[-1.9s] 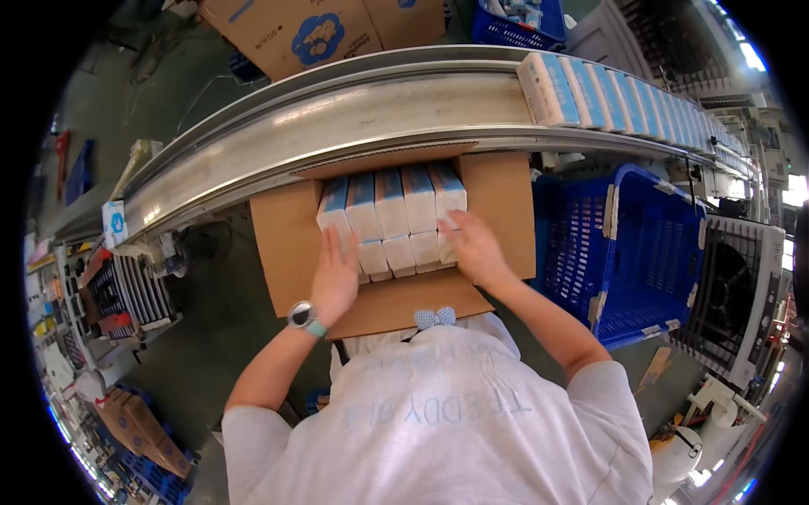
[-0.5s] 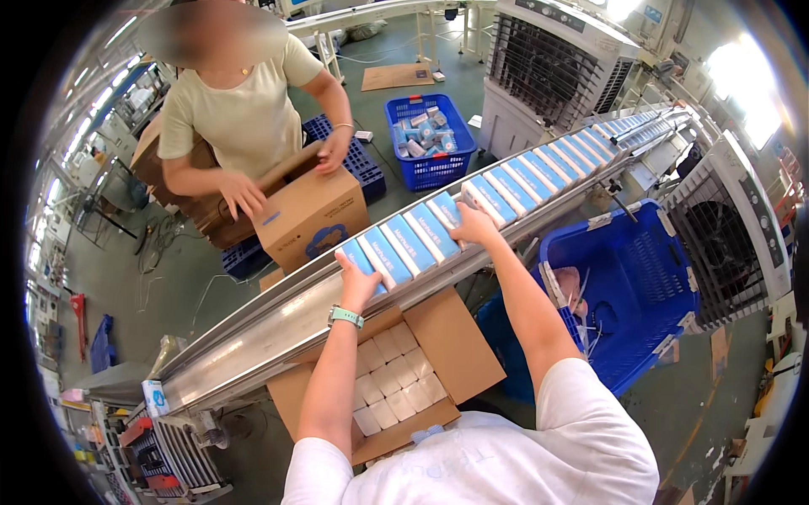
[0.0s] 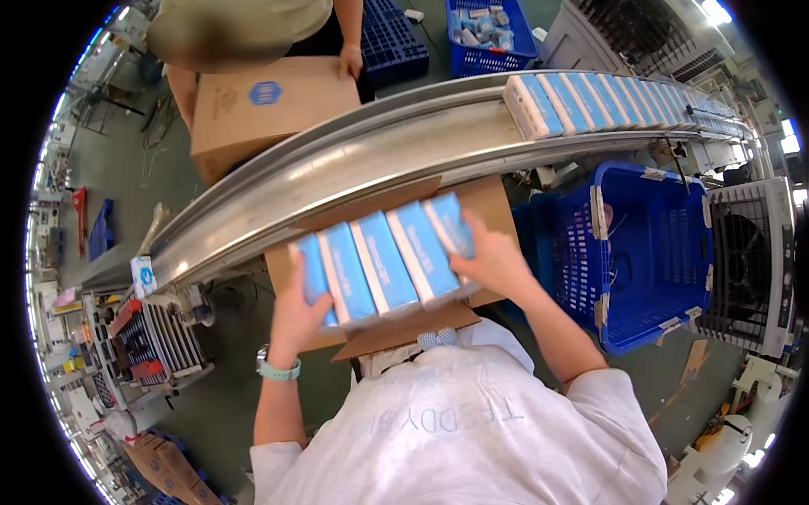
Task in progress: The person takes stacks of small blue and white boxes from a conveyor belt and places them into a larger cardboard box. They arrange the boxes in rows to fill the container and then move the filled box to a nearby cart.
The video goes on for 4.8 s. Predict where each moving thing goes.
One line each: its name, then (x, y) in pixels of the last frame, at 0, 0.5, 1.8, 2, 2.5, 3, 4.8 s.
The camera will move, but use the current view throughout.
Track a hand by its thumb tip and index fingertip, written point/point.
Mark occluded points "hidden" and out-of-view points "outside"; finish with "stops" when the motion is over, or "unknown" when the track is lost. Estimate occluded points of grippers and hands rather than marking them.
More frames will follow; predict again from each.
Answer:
row of five blue and white packs: (382, 263) (405, 304) stops
stack of blue and white packs: (562, 104) (562, 104) (562, 104) (442, 123) (411, 87) (508, 98) (396, 246)
left hand: (329, 299)/(301, 259) (372, 290)/(355, 295) (401, 296)/(391, 268) (373, 165)/(355, 147) (360, 106)/(366, 100) (443, 89)/(450, 94) (295, 295)/(300, 294)
right hand: (455, 257)/(469, 214) (426, 275)/(438, 267) (548, 116)/(550, 108) (516, 114)/(525, 98) (491, 74)/(513, 57) (600, 80)/(586, 90) (526, 223)/(532, 216)

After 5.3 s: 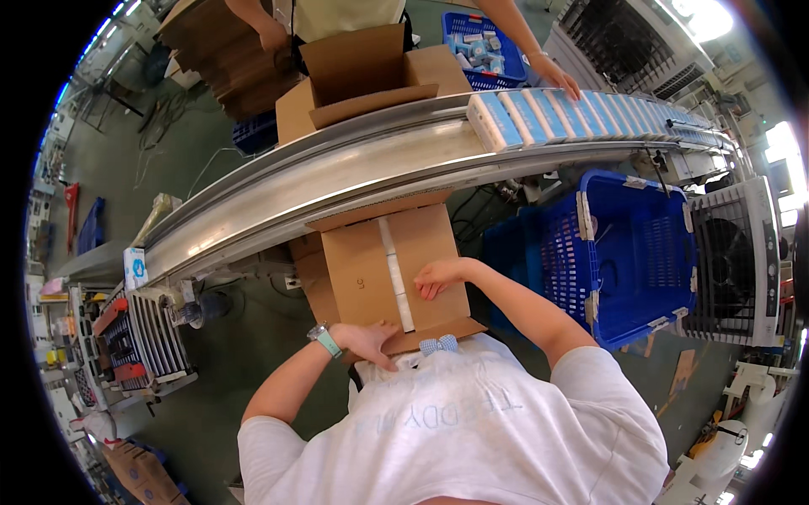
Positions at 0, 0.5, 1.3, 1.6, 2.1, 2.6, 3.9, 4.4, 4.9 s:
brown cardboard box: (394, 275) (394, 269) (338, 321) (247, 371) (167, 349) (142, 335) (125, 339) hidden hidden
left hand: (393, 364)/(400, 321) (357, 266)/(324, 267) (270, 340)/(273, 340) (198, 398)/(202, 402) (129, 342)/(124, 345) (121, 329)/(114, 336) (180, 382)/(181, 378) (185, 340)/(188, 337) (226, 336)/(234, 329)
right hand: (415, 277)/(416, 285) (409, 279)/(406, 261) (387, 269)/(378, 277) (272, 318)/(275, 330) (186, 333)/(179, 342) (127, 305)/(127, 289) (202, 320)/(211, 316) (241, 384)/(247, 385) outside

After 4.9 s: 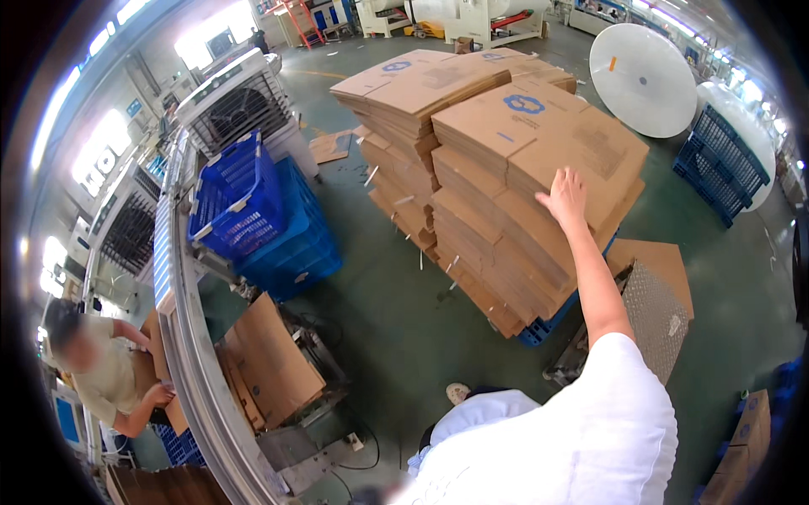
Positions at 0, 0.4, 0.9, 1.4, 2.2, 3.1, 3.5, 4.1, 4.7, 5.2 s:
brown cardboard box: (541, 139) (527, 119) (207, 204) (186, 302) (207, 286) (231, 327) (212, 304) (219, 306) (252, 320) (248, 322)
left hand: (399, 478)/(395, 474) (369, 418)/(368, 420) (239, 305)/(213, 293) (196, 352)/(193, 366) (226, 304)/(210, 322) (263, 396)/(256, 413) (259, 395)/(267, 410) (238, 359)/(240, 370) (282, 385)/(292, 399) (278, 348)/(284, 359)
right hand: (546, 198)/(561, 177) (597, 158)/(604, 151) (273, 155)/(262, 150) (208, 264)/(211, 264) (213, 300)/(207, 305) (223, 306)/(228, 310) (196, 285)/(199, 302) (226, 298)/(214, 301) (248, 279)/(246, 276) (253, 289)/(246, 298)

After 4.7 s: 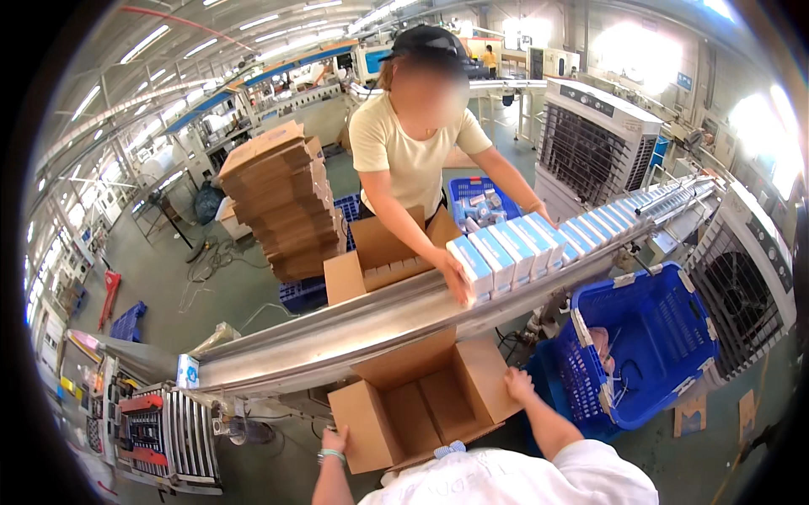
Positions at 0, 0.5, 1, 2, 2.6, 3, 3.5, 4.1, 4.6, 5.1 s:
row of five blue and white packs: hidden hidden hidden hidden hidden (561, 241) (561, 241) (530, 249) (500, 254) (460, 271)
left hand: (344, 427)/(333, 428) (389, 431)/(381, 429) (384, 432)/(381, 437) (383, 444)/(376, 448) (387, 423)/(381, 438) (382, 424)/(372, 434) (377, 418)/(366, 414) (438, 344)/(436, 331) (448, 306)/(432, 298) (423, 307)/(407, 296)
right hand: (503, 381)/(511, 372) (479, 398)/(475, 380) (478, 398)/(483, 392) outside/(202, 475) unknown

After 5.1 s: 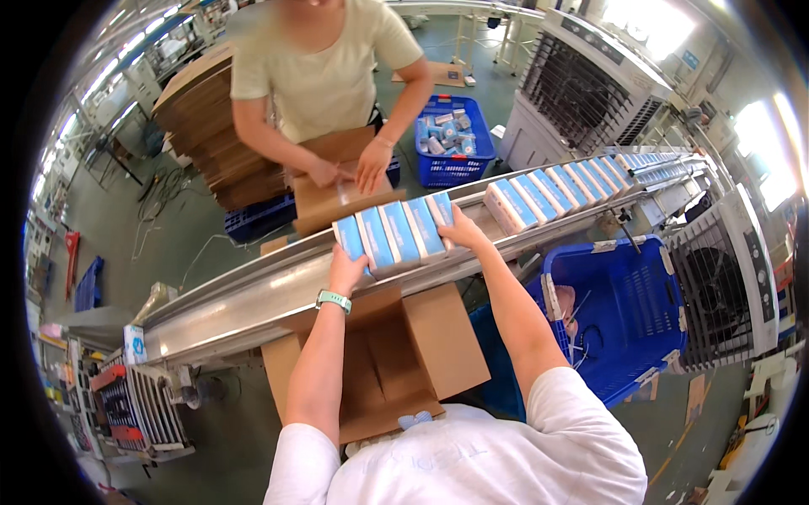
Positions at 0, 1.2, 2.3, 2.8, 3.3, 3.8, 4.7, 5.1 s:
row of five blue and white packs: (396, 232) (378, 396) stops
stack of blue and white packs: (537, 197) (537, 197) (537, 197) (410, 234) (383, 242) (462, 171) (385, 223) (362, 389)
left hand: (359, 256)/(341, 242) (353, 410)/(352, 397) (379, 333)/(386, 321) (373, 254)/(341, 228) (343, 264)/(333, 249) (395, 191)/(397, 184) (319, 244)/(335, 237) (285, 397)/(294, 390)
right hand: (441, 225)/(455, 199) (417, 385)/(415, 379) (468, 252)/(470, 245) (458, 225)/(472, 214) (418, 229)/(433, 211) (516, 150)/(523, 143) (464, 196)/(444, 204) (438, 345)/(434, 344)

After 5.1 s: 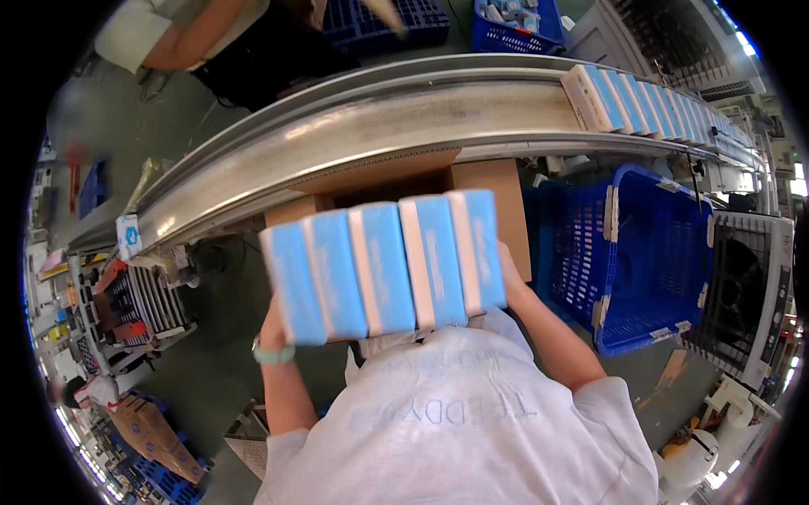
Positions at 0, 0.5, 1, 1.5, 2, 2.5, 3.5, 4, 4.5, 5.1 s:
stack of blue and white packs: (384, 265) (385, 221) (391, 228) (392, 219) stops
row of five blue and white packs: (613, 101) (613, 101) (613, 101) (613, 101) (613, 101) (457, 90) (352, 90) (406, 289) (404, 283) (402, 283)
left hand: (293, 272)/(303, 262) (369, 242)/(358, 216) (389, 244)/(369, 213) (390, 238)/(369, 210) (388, 231)/(378, 207) (425, 112)/(386, 79) (305, 132)/(265, 94) (365, 270)/(355, 269) (387, 294)/(377, 261) (378, 105)/(369, 96)
right hand: (482, 227)/(475, 224) (419, 228)/(431, 214) (435, 230)/(420, 206) (421, 231)/(411, 210) (580, 115)/(582, 101) (533, 99)/(551, 85) (431, 86)/(464, 53) (437, 254)/(457, 257) (427, 281)/(431, 249) (543, 100)/(553, 87)

